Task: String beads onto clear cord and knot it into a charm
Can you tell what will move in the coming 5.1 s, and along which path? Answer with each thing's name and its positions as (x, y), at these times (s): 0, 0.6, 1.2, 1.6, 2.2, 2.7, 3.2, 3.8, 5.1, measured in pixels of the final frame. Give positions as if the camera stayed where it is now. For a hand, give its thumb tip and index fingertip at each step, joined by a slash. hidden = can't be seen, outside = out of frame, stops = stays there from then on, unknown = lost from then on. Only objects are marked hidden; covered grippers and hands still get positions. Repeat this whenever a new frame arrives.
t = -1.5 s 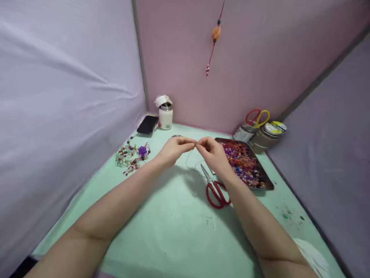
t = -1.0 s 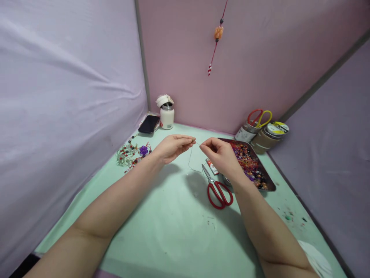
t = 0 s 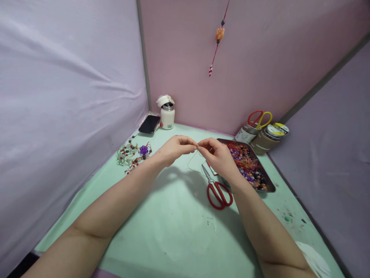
thin beading cord: (193, 155) (202, 147) (204, 148) (204, 150) (204, 149) (192, 146) (199, 153) (201, 160) (197, 154)
left hand: (196, 149)/(198, 148) (195, 147)/(196, 147) (195, 135)/(197, 145) (200, 150)/(199, 150) (200, 145)/(200, 150) (193, 140)/(191, 141) (199, 147)/(200, 150) (199, 143)/(200, 145) (199, 142)/(198, 144)
right hand: (199, 147)/(198, 147) (210, 139)/(212, 144) (211, 140)/(213, 144) (210, 141)/(212, 145) (211, 141)/(213, 145) (202, 149)/(205, 147) (206, 142)/(205, 143) (201, 143)/(202, 148) (200, 145)/(200, 146)

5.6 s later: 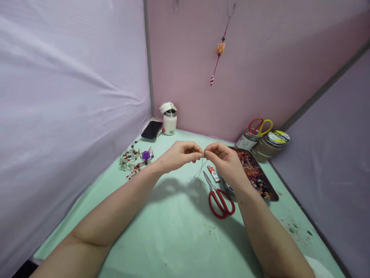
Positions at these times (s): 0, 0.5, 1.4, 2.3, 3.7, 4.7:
thin beading cord: (202, 164) (203, 163) (197, 161) (186, 169) (189, 166) (191, 166)
left hand: (204, 155)/(203, 157) (205, 152)/(204, 154) (202, 147)/(199, 150) (199, 150)/(197, 152) (193, 145)/(191, 147) (196, 149)/(197, 149)
right hand: (205, 151)/(206, 153) (203, 155)/(202, 157) (204, 163)/(201, 165) (190, 161)/(191, 155) (195, 157)/(197, 163) (195, 153)/(197, 156)

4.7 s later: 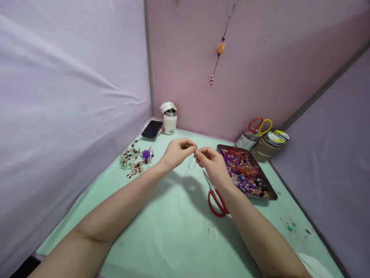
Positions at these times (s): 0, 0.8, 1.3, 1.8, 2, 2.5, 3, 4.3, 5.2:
thin beading cord: (191, 165) (196, 167) (194, 167) (200, 166) (203, 164) (204, 164) (200, 166) (189, 161) (189, 159)
left hand: (195, 148)/(196, 148) (201, 151)/(201, 153) (199, 153)/(201, 154) (203, 160)/(203, 161) (203, 164)/(203, 164) (203, 164)/(205, 165) (204, 157)/(205, 157) (199, 149)/(201, 149) (199, 149)/(197, 149)
right hand: (195, 152)/(196, 155) (201, 148)/(200, 150) (200, 148)/(198, 148) (215, 142)/(217, 142) (243, 133)/(246, 134) (240, 133)/(243, 135) (209, 150)/(210, 147) (201, 151)/(202, 153) (203, 151)/(202, 149)

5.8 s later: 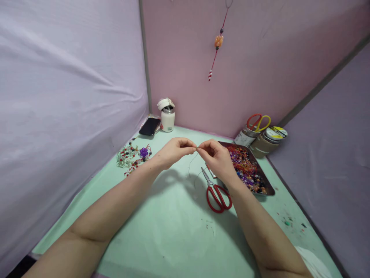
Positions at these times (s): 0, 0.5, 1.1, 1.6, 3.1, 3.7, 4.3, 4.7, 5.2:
thin beading cord: (193, 159) (203, 150) (204, 152) (202, 152) (199, 165) (199, 169) (194, 161) (195, 160) (197, 161)
right hand: (198, 149)/(200, 151) (207, 144)/(208, 147) (208, 144)/(211, 148) (206, 145)/(210, 149) (198, 148)/(199, 153) (198, 150)/(200, 157) (197, 152)/(197, 152) (200, 149)/(200, 150) (198, 147)/(200, 149)

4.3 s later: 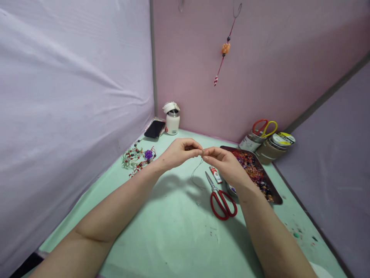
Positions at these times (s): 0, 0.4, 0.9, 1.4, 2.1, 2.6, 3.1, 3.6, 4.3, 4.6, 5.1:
thin beading cord: (199, 164) (201, 164) (203, 165) (197, 164) (200, 158) (193, 165) (192, 171) (186, 171) (192, 161) (193, 163) (194, 165)
left hand: (203, 152)/(203, 153) (203, 155)/(202, 156) (206, 156)/(205, 157) (205, 150)/(204, 151) (204, 144)/(199, 146) (204, 146)/(200, 148) (205, 148)/(201, 150) (198, 146)/(193, 148) (197, 146)/(195, 147) (199, 147)/(198, 147) (201, 149)/(200, 150)
right hand: (203, 156)/(203, 156) (206, 153)/(205, 154) (204, 152)/(206, 153) (205, 152)/(205, 152) (204, 158)/(203, 155) (207, 161)/(204, 156) (197, 157)/(196, 152) (190, 175)/(186, 178) (194, 159)/(199, 168) (194, 157)/(199, 165) (199, 153)/(200, 159)

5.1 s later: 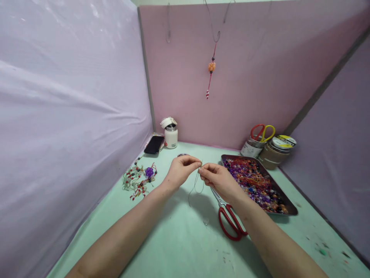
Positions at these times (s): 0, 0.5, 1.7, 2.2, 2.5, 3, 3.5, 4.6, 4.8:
thin beading cord: (197, 181) (199, 180) (209, 184) (204, 177) (197, 177) (198, 176) (196, 174) (203, 180) (201, 179)
left hand: (202, 163)/(201, 164) (204, 166)/(205, 168) (211, 184)/(211, 184) (206, 168)/(205, 168) (203, 165)/(202, 164) (204, 164)/(205, 165) (201, 160)/(201, 159) (204, 166)/(205, 167) (203, 165)/(203, 166)
right hand: (199, 167)/(202, 174) (203, 162)/(204, 164) (238, 143)/(242, 147) (212, 163)/(214, 163) (210, 158)/(207, 159) (206, 164)/(207, 166) (204, 166)/(205, 165) (207, 166)/(208, 169) (207, 166)/(209, 170)

